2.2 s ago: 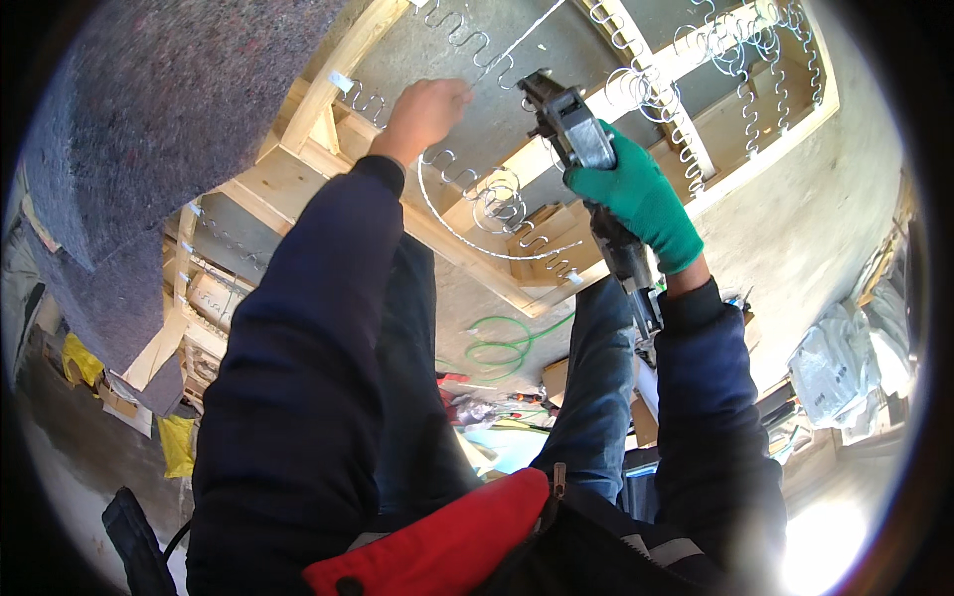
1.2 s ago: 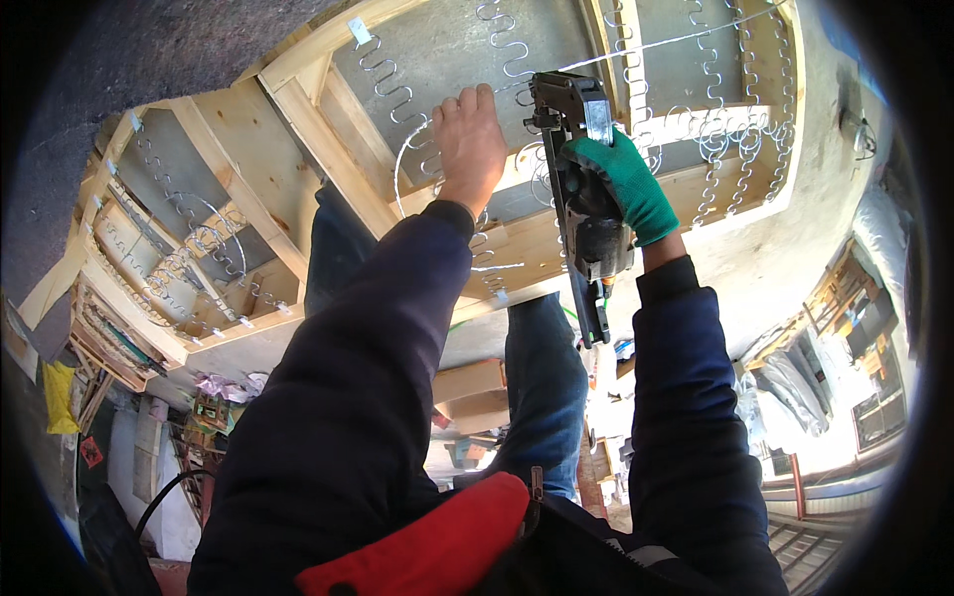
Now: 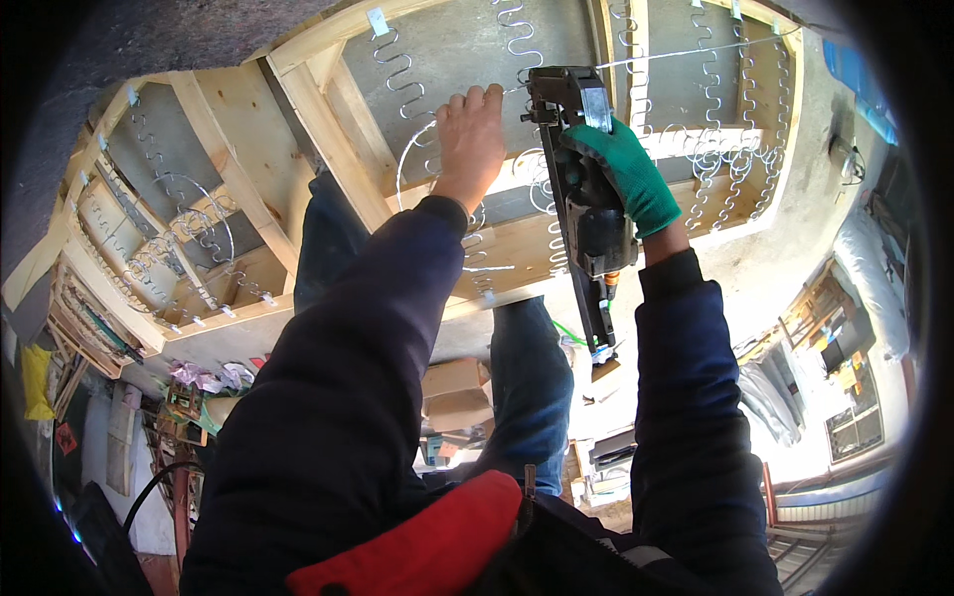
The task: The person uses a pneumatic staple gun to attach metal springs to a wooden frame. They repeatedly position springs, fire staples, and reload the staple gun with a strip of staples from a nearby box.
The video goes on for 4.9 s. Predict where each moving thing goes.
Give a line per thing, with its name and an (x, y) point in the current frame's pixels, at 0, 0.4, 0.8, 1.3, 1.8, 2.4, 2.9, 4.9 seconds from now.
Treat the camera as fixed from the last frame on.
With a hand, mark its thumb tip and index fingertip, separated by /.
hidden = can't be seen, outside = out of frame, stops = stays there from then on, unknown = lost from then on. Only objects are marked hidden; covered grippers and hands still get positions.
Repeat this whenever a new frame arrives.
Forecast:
pneumatic staple gun: (584, 197) (586, 196) (562, 193) (668, 225) (670, 192) (677, 177) (677, 176) (668, 224)
long white wire: (455, 110) (453, 108) (463, 106) (514, 87) (525, 82) (524, 83) (522, 83) (549, 77)
left hand: (485, 127)/(498, 90) (486, 126)/(498, 91) (439, 117)/(451, 74) (581, 104)/(592, 69) (582, 102)/(597, 68) (587, 104)/(599, 71) (584, 103)/(597, 67) (259, 381)/(255, 365)
right hand: (572, 131)/(564, 126) (569, 126)/(562, 125) (530, 178)/(528, 162) (667, 191)/(656, 177) (677, 153)/(663, 147) (678, 118)/(663, 116) (672, 131)/(657, 121) (599, 389)/(602, 379)

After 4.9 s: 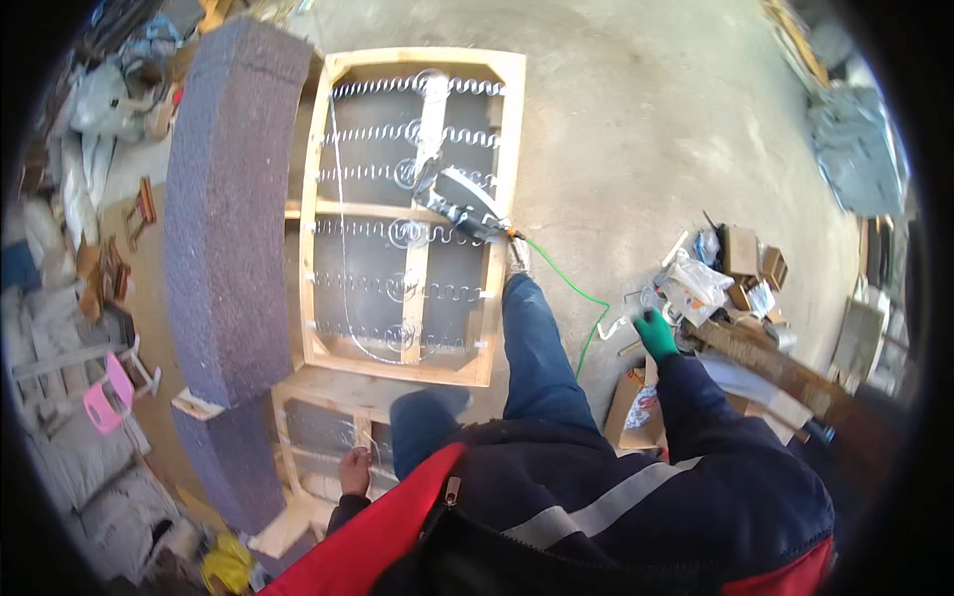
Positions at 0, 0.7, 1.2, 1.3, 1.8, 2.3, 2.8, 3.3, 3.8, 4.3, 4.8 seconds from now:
strip of metal staples: hidden hidden hidden hidden hidden hidden (688, 395) (727, 436) (691, 471) (625, 466) (551, 495)
left hand: (358, 455)/(359, 453) (333, 416)/(334, 412) (424, 442)/(421, 439) (449, 458)/(447, 457) (578, 430)/(573, 421) (708, 436)/(706, 430) (673, 406)/(676, 398) (718, 439)/(721, 439) (683, 470)/(684, 463) (630, 473)/(635, 462) (560, 476)/(553, 470)
right hand: (609, 300)/(615, 288) (553, 520)/(547, 516) (566, 543)/(561, 540) (579, 549)/(575, 545) (605, 552)/(602, 548) (627, 527)/(626, 525) (634, 520)/(635, 517) (634, 512)/(635, 508) (684, 486)/(688, 471) (643, 483)/(641, 473) (571, 498)/(545, 490)

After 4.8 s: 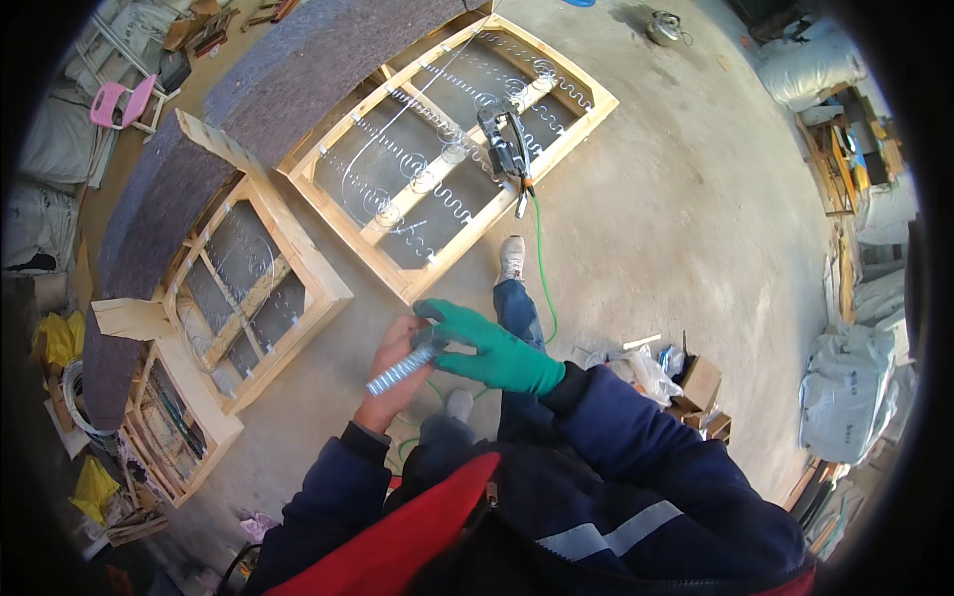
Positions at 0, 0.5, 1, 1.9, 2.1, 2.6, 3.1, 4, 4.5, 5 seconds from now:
pneumatic staple gun: (507, 146) (507, 146) (509, 150) (538, 222) (545, 230) (531, 268) (537, 258) (537, 258) (539, 261) (540, 268)
strip of metal staples: (417, 358) (455, 221) (461, 230) (498, 242) (507, 250) (502, 258) (545, 258) (538, 251) (547, 258) (546, 254)
left hand: (438, 358)/(439, 336) (454, 215)/(455, 222) (459, 224)/(467, 229) (493, 231)/(510, 240) (498, 239)/(515, 249) (500, 248)/(508, 260) (546, 254)/(548, 267) (544, 251)/(535, 257) (516, 253)/(510, 251) (517, 266)/(509, 267)
right hand: (442, 366)/(422, 324) (492, 161)/(495, 161) (489, 157)/(509, 149) (530, 190)/(523, 199) (538, 206)/(529, 212) (524, 240)/(521, 248) (551, 244)/(556, 249) (543, 267)/(538, 266) (544, 265)/(543, 273) (547, 261)/(548, 271)

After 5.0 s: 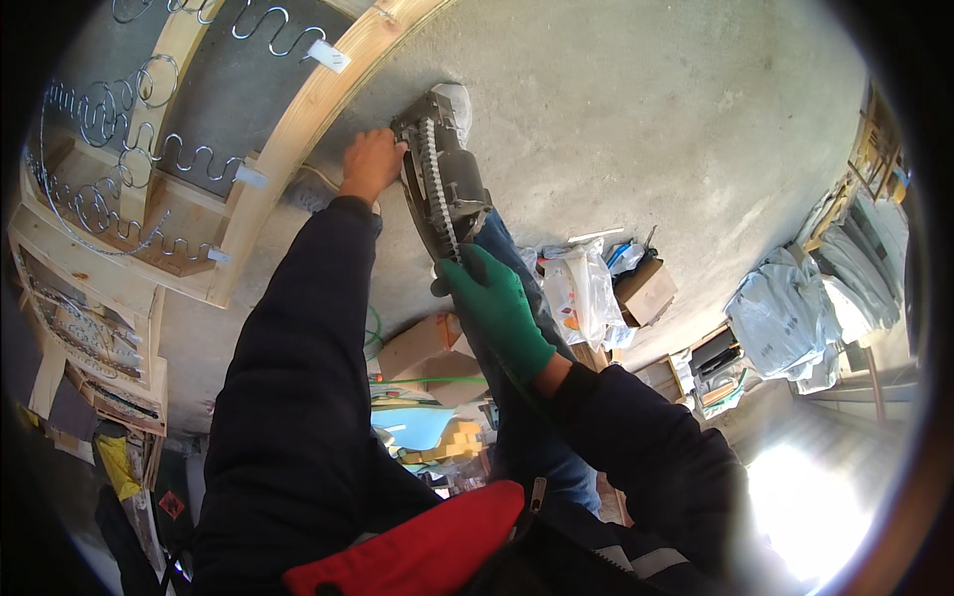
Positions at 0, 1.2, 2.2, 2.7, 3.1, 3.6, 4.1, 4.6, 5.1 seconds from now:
pneumatic staple gun: (444, 179) (440, 195) (442, 198) (435, 200) stops
strip of metal staples: (447, 223) (509, 213) (466, 279) (433, 243) (421, 237) (422, 224) stops
left hand: (403, 148)/(388, 145) (463, 285)/(429, 278) (458, 296)/(425, 283) stops
right hand: (442, 266)/(446, 271) (500, 221)/(485, 213) (520, 317)/(527, 308) (483, 273)/(499, 269) (461, 278)/(478, 270) (450, 259)/(464, 248) (464, 257)/(466, 243) stops

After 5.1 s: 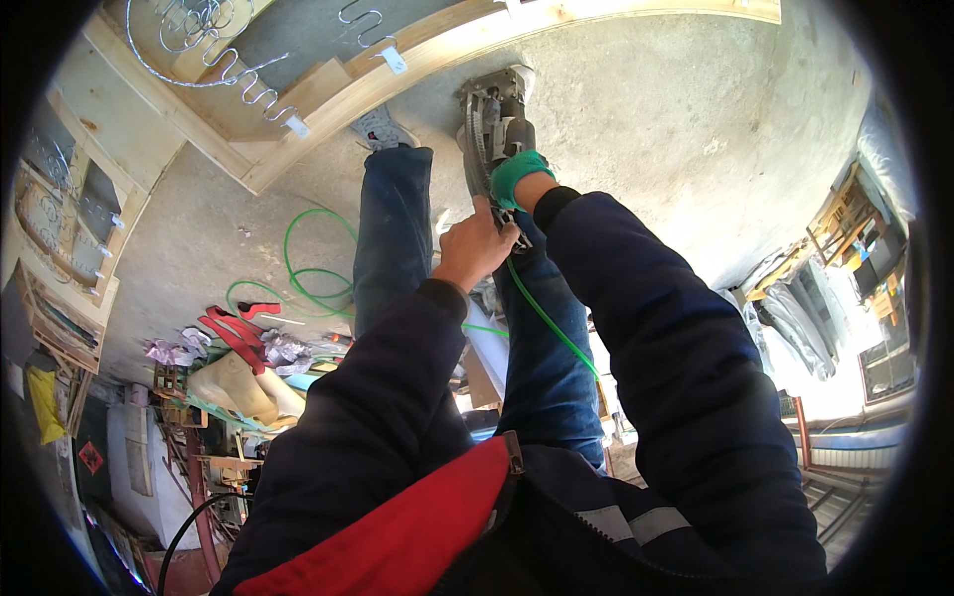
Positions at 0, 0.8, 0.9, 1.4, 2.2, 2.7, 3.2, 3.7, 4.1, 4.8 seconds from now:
strip of metal staples: (479, 161) (480, 161) (480, 161) (479, 158) (477, 163) (477, 146) (474, 142) (478, 138) (486, 135) (495, 142)
left hand: (510, 227)/(481, 213) (512, 226)/(482, 213) (511, 227)/(481, 214) (514, 225)/(482, 212) (501, 228)/(473, 211) (495, 228)/(465, 209) (490, 226)/(461, 213) (514, 252)/(466, 217) (526, 244)/(482, 207) (545, 237)/(513, 229)
right hand: (507, 199)/(507, 190) (513, 199)/(516, 192) (517, 198)/(518, 190) (501, 189)/(505, 184) (519, 204)/(514, 202) (523, 178)/(524, 182) (514, 145)/(504, 153) (500, 141)/(506, 148) (514, 135)/(519, 146) (544, 167)/(546, 151)

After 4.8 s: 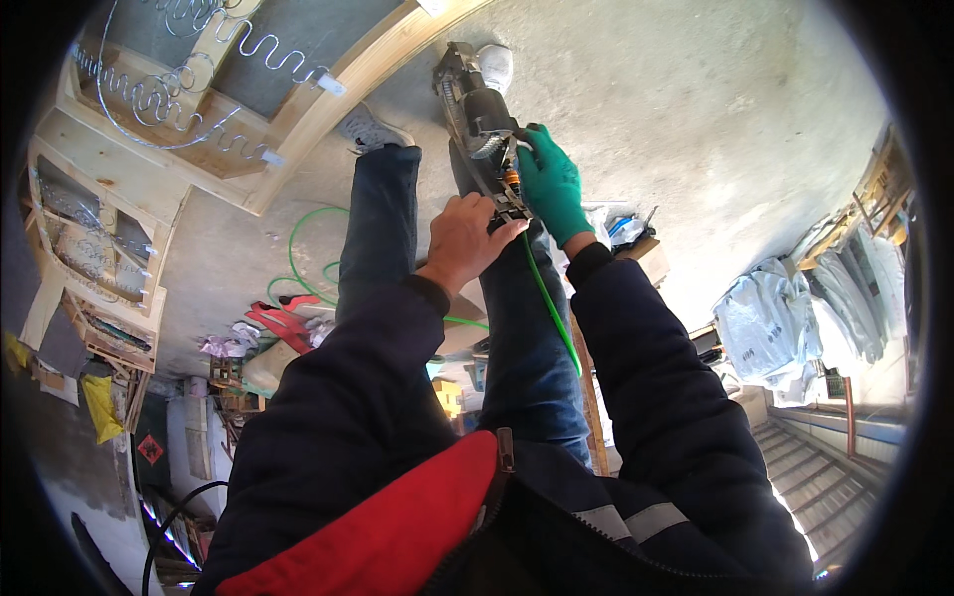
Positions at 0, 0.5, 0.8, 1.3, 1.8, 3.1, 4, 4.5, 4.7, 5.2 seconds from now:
pneumatic staple gun: (481, 128) (476, 128) (475, 128) (474, 127) (463, 133) hidden hidden hidden hidden hidden
left hand: (522, 228)/(490, 221) (518, 226)/(489, 218) (516, 228)/(480, 217) (513, 227)/(476, 215) (469, 231)/(444, 221) (629, 429)/(618, 303) unknown
right hand: (519, 152)/(522, 135) (505, 186)/(504, 178) (512, 191)/(502, 181) (532, 136)/(526, 122) (464, 84)/(463, 96) unknown

